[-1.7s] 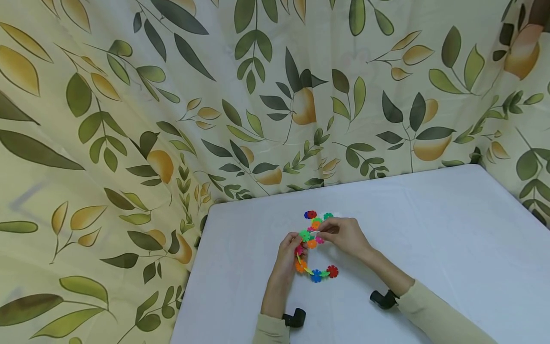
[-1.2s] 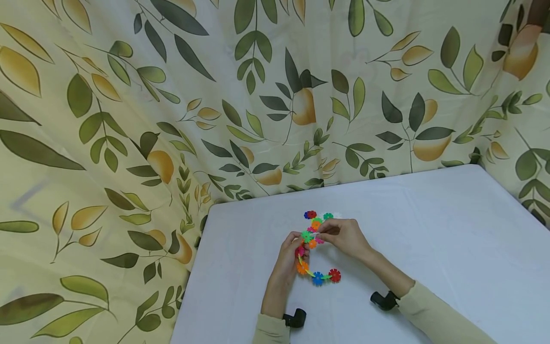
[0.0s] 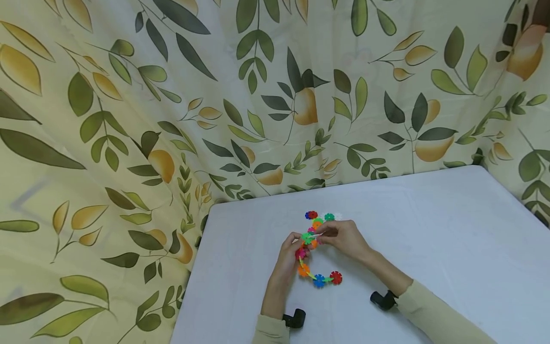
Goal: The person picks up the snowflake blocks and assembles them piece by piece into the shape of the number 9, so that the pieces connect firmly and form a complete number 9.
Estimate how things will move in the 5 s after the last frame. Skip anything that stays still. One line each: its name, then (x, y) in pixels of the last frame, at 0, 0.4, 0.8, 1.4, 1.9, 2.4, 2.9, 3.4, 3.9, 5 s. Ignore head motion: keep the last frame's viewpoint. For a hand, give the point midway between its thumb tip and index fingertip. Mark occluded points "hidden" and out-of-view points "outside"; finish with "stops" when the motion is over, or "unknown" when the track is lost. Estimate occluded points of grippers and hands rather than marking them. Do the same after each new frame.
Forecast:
white snowflake block: (316, 235) (312, 237) (310, 237) (309, 237) (309, 237) (310, 240) (308, 240) (308, 240) (305, 241) hidden
pink snowflake block: (321, 240) (322, 239) (324, 240) (317, 232) (316, 233) (316, 235) (313, 236) (313, 236) (312, 234) (301, 237)

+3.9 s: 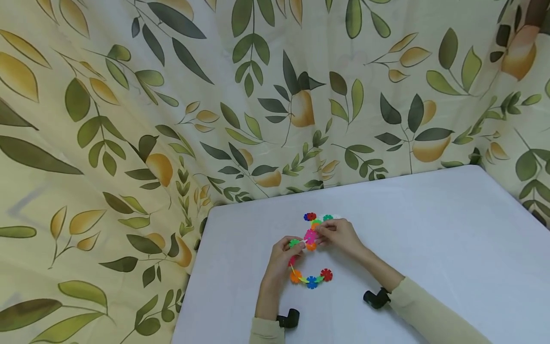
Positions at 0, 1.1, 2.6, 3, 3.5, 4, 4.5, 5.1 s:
multicolored snowflake block chain: (296, 276) (305, 280) (312, 282) (315, 282) stops
pink snowflake block: (310, 236) (300, 239) (302, 241) (302, 242) (300, 241) (297, 241) stops
right hand: (325, 232) (324, 245) (322, 241) (322, 242) (324, 237) (324, 227) stops

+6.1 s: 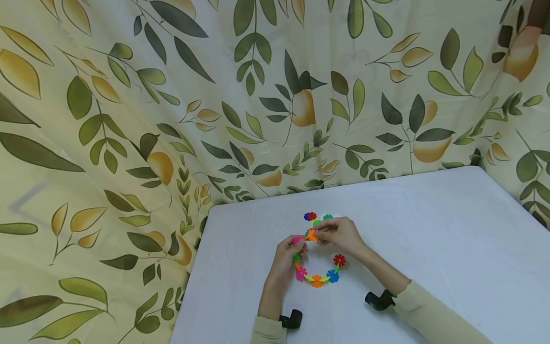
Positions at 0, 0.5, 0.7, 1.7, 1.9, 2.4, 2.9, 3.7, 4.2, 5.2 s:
pink snowflake block: (297, 239) (299, 241) (298, 239) (296, 239) (298, 239) (298, 240) (296, 241) (296, 251) stops

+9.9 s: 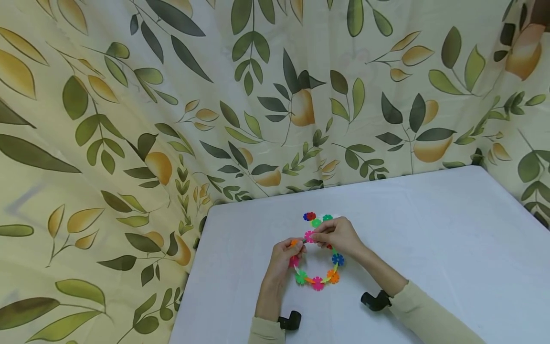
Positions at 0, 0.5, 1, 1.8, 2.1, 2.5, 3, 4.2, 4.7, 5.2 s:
pink snowflake block: (294, 261) (294, 263) (295, 263) (294, 263) (292, 267) (293, 269) (292, 270) (292, 272) stops
orange snowflake block: (294, 243) (294, 244) (295, 245) (293, 244) (295, 254) stops
red snowflake block: hidden hidden hidden hidden hidden (343, 227) (333, 227) (311, 239) stops
right hand: (323, 237) (322, 238) (322, 240) (337, 219) (346, 225) (351, 229) (342, 229) (323, 242) stops

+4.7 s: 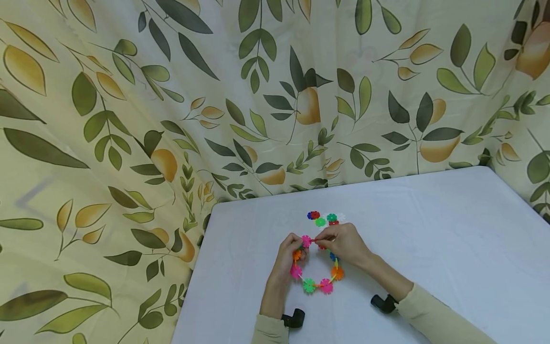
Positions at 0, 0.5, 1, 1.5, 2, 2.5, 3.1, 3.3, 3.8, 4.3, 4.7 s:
teal snowflake block: (332, 217) (332, 217) (332, 217) (332, 218) (327, 220) (320, 231) (317, 235) (317, 236) (317, 239) (315, 237) (313, 238)
right hand: (325, 242) (326, 243) (340, 219) (341, 218) (338, 221) (331, 231) (329, 234) (329, 235) (329, 237) (328, 232) (340, 216)

